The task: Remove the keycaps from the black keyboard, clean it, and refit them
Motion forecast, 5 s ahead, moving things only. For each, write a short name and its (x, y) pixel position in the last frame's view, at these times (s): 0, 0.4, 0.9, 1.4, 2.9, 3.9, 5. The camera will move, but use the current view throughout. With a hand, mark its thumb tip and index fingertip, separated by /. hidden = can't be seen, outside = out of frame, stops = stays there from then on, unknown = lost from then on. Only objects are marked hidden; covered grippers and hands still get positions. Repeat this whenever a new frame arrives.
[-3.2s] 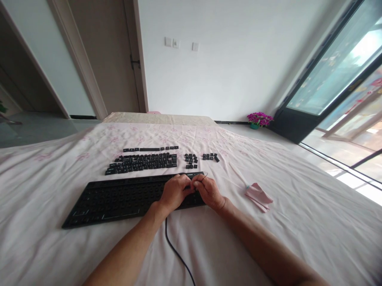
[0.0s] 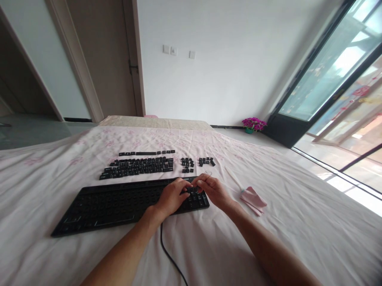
black keycap: hidden hidden hidden (193, 189) (205, 164) stops
left hand: (186, 195)/(191, 189) (187, 194)/(191, 191) (196, 192)/(194, 193) (191, 193)/(194, 184) (189, 186)/(191, 178) (190, 189)/(195, 185) (196, 195)/(199, 190)
right hand: (197, 181)/(193, 185) (193, 183)/(191, 189) (198, 183)/(195, 190) (203, 181)/(196, 185) (207, 164)/(207, 164) (201, 186)/(200, 185) (199, 185)/(199, 186)

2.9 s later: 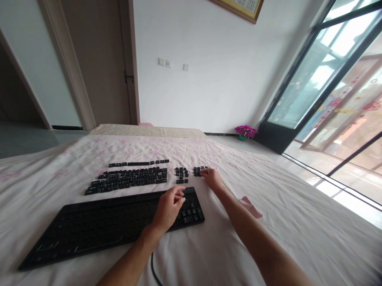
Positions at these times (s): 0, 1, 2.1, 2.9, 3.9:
left hand: (183, 199)/(185, 190) (184, 202)/(189, 197) (190, 208)/(194, 202) (195, 206)/(193, 205) (192, 203)/(194, 204)
right hand: (202, 174)/(201, 173) (195, 198)/(195, 198) (193, 198)/(193, 199) (194, 199)/(193, 201) (193, 193)/(193, 196)

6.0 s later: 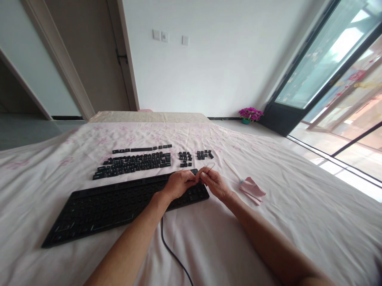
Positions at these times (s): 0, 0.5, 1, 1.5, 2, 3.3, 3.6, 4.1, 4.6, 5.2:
metal wire keycap puller: (206, 172) (206, 173) (206, 175) (208, 171) (207, 171) hidden hidden (208, 170) (192, 182) (193, 184)
black keycap: hidden hidden hidden hidden (199, 171) (207, 157) stops
left hand: (196, 183)/(197, 184) (199, 182)/(197, 185) (200, 182)/(197, 187) (196, 186)/(198, 182) (195, 185)/(198, 174) (194, 181)/(198, 176) (194, 180)/(198, 175) (191, 175)/(194, 176) (182, 182)/(188, 181) (186, 187)/(190, 186)
right hand: (202, 173)/(198, 180) (202, 174)/(198, 181) (201, 174)/(199, 183) (205, 171)/(200, 177) (208, 170)/(201, 170) (211, 158)/(209, 157) (209, 158)/(208, 156) (207, 158)/(203, 169) (193, 181)/(190, 185) (193, 185)/(190, 190)

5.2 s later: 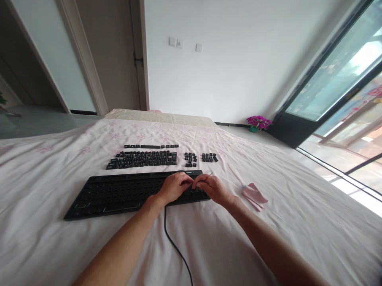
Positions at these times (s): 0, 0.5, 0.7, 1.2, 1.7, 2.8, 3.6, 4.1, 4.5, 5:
metal wire keycap puller: (197, 183) (198, 183) (200, 181) (197, 184) (193, 177) hidden (203, 176) (201, 182) (201, 186) (209, 182)
black keycap: hidden hidden hidden hidden (188, 175) (204, 162) stops
left hand: (190, 185)/(194, 185) (190, 190)/(191, 192) (194, 192)/(192, 193) (193, 187)/(195, 187) (190, 182)/(189, 166) (188, 181)/(194, 175) (189, 184)/(195, 181) (191, 189)/(196, 186) (200, 191)/(199, 190) (202, 188)/(198, 191)
right hand: (197, 184)/(194, 188) (193, 184)/(191, 188) (196, 183)/(193, 188) (199, 182)/(193, 186) (192, 182)/(192, 182) (207, 158)/(207, 161) (199, 179)/(198, 182) (199, 185)/(197, 187) (197, 189)/(195, 192) (203, 182)/(201, 187)

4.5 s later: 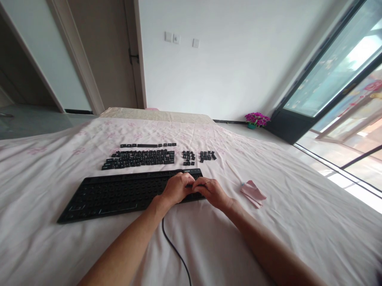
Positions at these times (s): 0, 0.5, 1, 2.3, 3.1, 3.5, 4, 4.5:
metal wire keycap puller: (199, 185) (207, 181) (202, 172) hidden (205, 179) (207, 177) (208, 179) (207, 183)
black keycap: hidden hidden (197, 171) (207, 160) stops
left hand: (198, 190)/(198, 189) (200, 187)/(196, 190) (192, 183)/(196, 173) (192, 181)/(197, 179) (192, 183)/(198, 180) (194, 187)/(200, 183) (201, 189)/(201, 187) (204, 186)/(203, 188)
right hand: (195, 188)/(193, 191) (201, 181)/(199, 185) (204, 174)/(198, 174) (209, 160)/(208, 159) (204, 179)/(203, 179) (204, 181)/(203, 182) (202, 182)/(201, 184) (202, 183)/(200, 187)

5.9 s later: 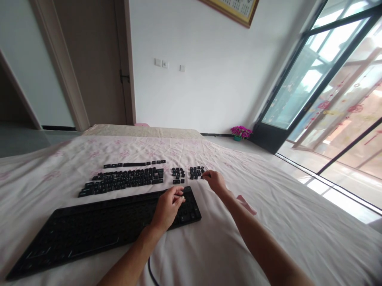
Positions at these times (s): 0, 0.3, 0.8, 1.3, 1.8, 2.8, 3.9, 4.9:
metal wire keycap puller: hidden hidden (200, 194) (197, 199) (186, 210) (189, 206) (183, 206) hidden
black keycap: hidden hidden hidden hidden hidden hidden (177, 205) (191, 182)
left hand: (182, 197)/(184, 189) (182, 197)/(184, 189) (179, 193)/(183, 190) (172, 203)/(179, 201) (172, 203)/(179, 203) (188, 215)/(184, 219) (181, 210)/(178, 193) (177, 207)/(181, 203)
right hand: (205, 177)/(203, 176) (203, 177)/(201, 176) (199, 177)/(194, 188) (190, 200)/(192, 203) (182, 209)/(184, 213) (183, 207)/(186, 211) (184, 206)/(182, 207) (200, 175)/(197, 183)

